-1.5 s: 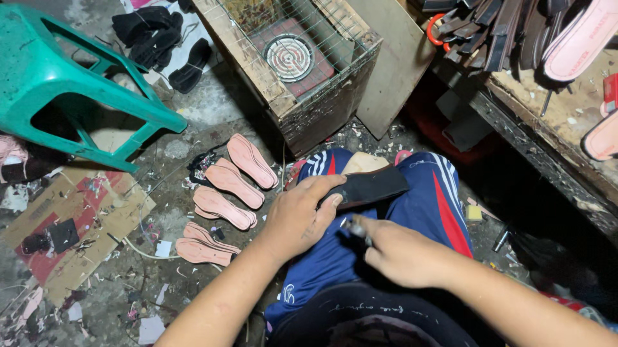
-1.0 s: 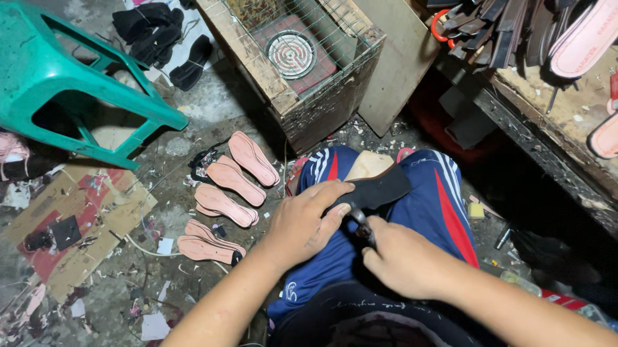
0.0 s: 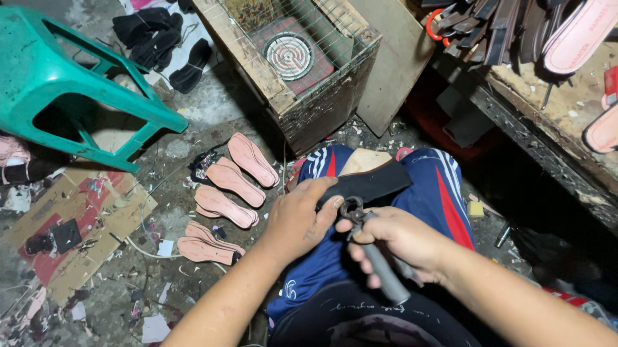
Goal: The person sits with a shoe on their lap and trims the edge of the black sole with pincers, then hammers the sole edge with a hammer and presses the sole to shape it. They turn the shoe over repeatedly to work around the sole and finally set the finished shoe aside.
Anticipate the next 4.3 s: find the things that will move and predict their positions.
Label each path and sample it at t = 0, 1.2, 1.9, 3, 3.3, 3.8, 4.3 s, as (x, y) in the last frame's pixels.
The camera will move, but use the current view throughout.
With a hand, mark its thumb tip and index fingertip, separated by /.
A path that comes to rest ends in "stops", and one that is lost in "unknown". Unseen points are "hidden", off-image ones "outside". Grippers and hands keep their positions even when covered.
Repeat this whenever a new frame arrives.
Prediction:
black shoe with pink insole on a last: (364, 181) (362, 181) (362, 181) (355, 220) (376, 206) (390, 208) (390, 210)
metal pincers with gray handles: (372, 249) (367, 247) (366, 244) (433, 280) (445, 279) stops
left hand: (336, 200)/(334, 180) (335, 198)/(318, 189) (334, 201)/(315, 193) (339, 193)/(318, 188) (383, 147)/(388, 151) (403, 141)/(402, 146) (408, 142)/(407, 148)
right hand: (361, 233)/(343, 231) (351, 228)/(340, 233) (350, 234)/(340, 230) (428, 295)/(425, 269) (418, 214)/(420, 196) (409, 175)/(416, 171) (418, 177)/(419, 176)

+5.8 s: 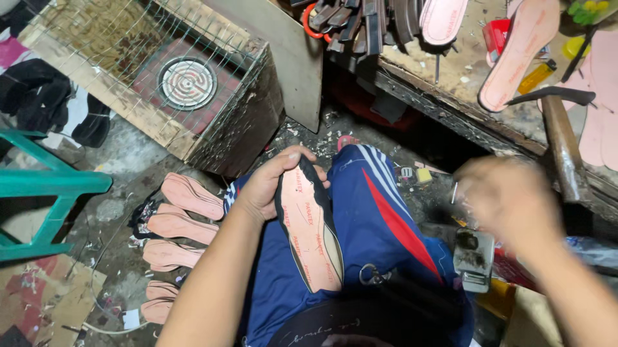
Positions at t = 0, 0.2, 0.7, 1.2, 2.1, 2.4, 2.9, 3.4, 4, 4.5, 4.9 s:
black shoe with pink insole on a last: (308, 224) (309, 222) (305, 222) (302, 223) (290, 205) (298, 195) (288, 191) (288, 191) (285, 189) (297, 189) (241, 206)
hammer with wooden handle: (558, 125) (555, 118) (372, 166) (289, 181) (333, 147) (305, 198) (267, 180) (295, 189) (243, 191) (285, 196) (350, 152)
left hand: (295, 157)/(310, 158) (291, 149)/(310, 157) (278, 156)/(305, 163) (275, 162)/(299, 166) (252, 187)/(245, 162) (280, 207)/(270, 180) (278, 204)/(266, 178) (278, 201)/(264, 178) (281, 202)/(269, 180) (272, 198)/(255, 178) (249, 225)/(223, 181)
right hand: (467, 193)/(468, 184) (531, 146)/(545, 137) (389, 180)/(382, 178) (327, 201)/(323, 183) (403, 186)/(390, 165) (353, 221)/(351, 211) (330, 200)/(333, 189) (318, 196)/(319, 182) (293, 200)/(294, 188) (334, 215)/(345, 202) (373, 179)/(362, 143)

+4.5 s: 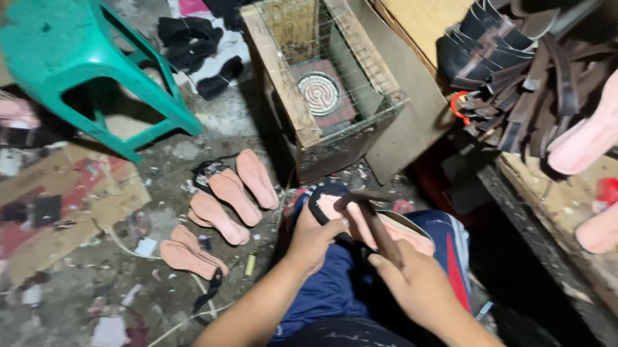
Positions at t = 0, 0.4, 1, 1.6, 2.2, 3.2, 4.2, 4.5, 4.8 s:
black shoe with pink insole on a last: (372, 224) (341, 211) (378, 211) (383, 234) (388, 236) (381, 241) (352, 258) (353, 259) (387, 221)
metal pincers with gray handles: (435, 345) (435, 345) (435, 345) (435, 345) (435, 345) (435, 345) (435, 345) (424, 337) (438, 312)
hammer with wooden handle: (375, 224) (472, 220) (511, 232) outside (515, 306) outside stops
left hand: (348, 219)/(341, 195) (339, 229)/(338, 185) (385, 227)/(386, 196) (410, 235)/(405, 215) (421, 244)/(413, 220) (331, 210)/(324, 199) (368, 206)/(369, 194) (369, 237)/(370, 198) (395, 252)/(391, 175)
right hand: (384, 263)/(397, 259) (445, 254)/(448, 219) (459, 268)/(476, 245) outside (451, 311)/(470, 297) (430, 275)/(442, 255) (396, 315)/(413, 287) outside/(427, 329) (418, 328)/(411, 313)

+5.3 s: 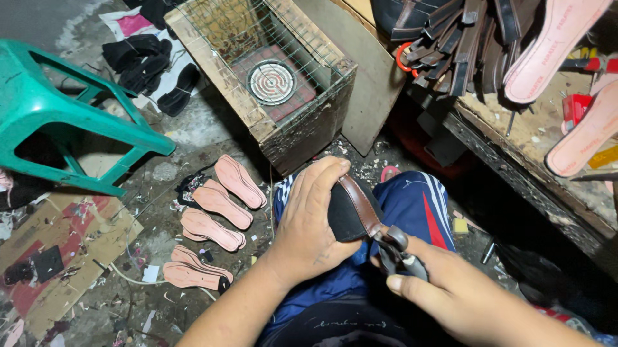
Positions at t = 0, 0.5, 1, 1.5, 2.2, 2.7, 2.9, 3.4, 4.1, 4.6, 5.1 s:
black shoe with pink insole on a last: (351, 209) (364, 204) (325, 164) (323, 239) (302, 242) (305, 239) (304, 240) (306, 239) (310, 241) (316, 237) (334, 239)
metal pincers with gray handles: (398, 255) (417, 241) (360, 162) (380, 186) (410, 279) (432, 292) stops
thin metal scissors: (511, 122) (511, 122) (511, 122) (511, 122) (511, 122) (511, 122) (509, 129) (512, 139) (464, 227) (494, 268) (400, 233)
left hand: (361, 232)/(343, 162) (366, 224)/(351, 158) (336, 159)/(309, 100) (336, 192)/(334, 162) (288, 178)/(304, 166) (296, 176)/(309, 165) (293, 176)/(305, 165) (297, 176)/(309, 165) (315, 197)/(312, 165) (323, 196)/(319, 162) (350, 216)/(342, 167)
right hand: (394, 286)/(376, 259) (408, 265)/(408, 242) (349, 183)/(355, 169) (354, 204)/(364, 184) (412, 307)/(398, 263) (492, 156)/(503, 134) (496, 142)/(499, 135) (514, 160)/(516, 159) (489, 225)/(483, 224) (502, 273)/(500, 263) (411, 253)/(404, 236)

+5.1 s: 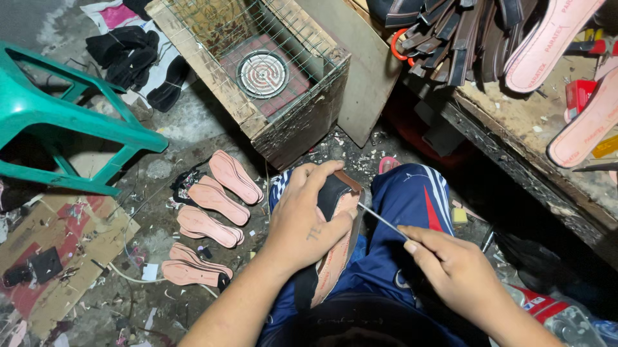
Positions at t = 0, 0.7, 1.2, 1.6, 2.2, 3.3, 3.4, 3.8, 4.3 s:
black shoe with pink insole on a last: (330, 239) (344, 244) (326, 237) (341, 230) (303, 240) (312, 233) (311, 234) (317, 235) (344, 234)
thin metal scissors: (398, 231) (398, 241) (382, 257) (389, 244) hidden hidden hidden hidden hidden
left hand: (346, 214)/(337, 164) (361, 239)/(363, 186) (342, 228)/(332, 154) (357, 239)/(348, 172) (302, 206)/(294, 171) (322, 189)/(304, 157) (319, 190)/(297, 161) (280, 182)/(307, 167) (320, 286)/(337, 229)
right hand: (410, 249)/(403, 232) (411, 264)/(395, 244) (392, 272)/(373, 255) (394, 249)/(374, 250) (485, 220)/(485, 207) (514, 202)/(529, 191) (464, 263)/(472, 252) (419, 286)/(426, 259) (370, 234)/(359, 228)

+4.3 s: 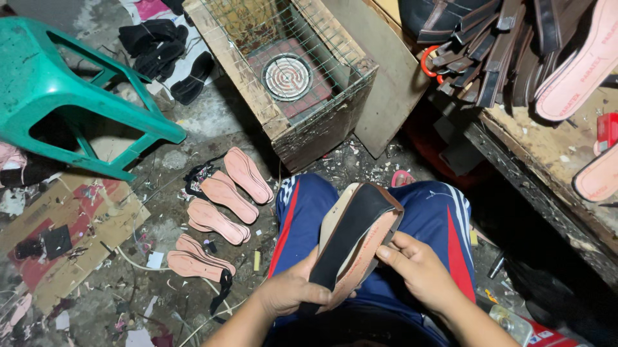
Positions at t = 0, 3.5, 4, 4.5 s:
black shoe with pink insole on a last: (353, 246) (218, 158) (290, 187) (385, 219)
left hand: (327, 297)/(347, 240) (228, 161)/(224, 154) (265, 160)/(294, 158) (394, 223)/(397, 192)

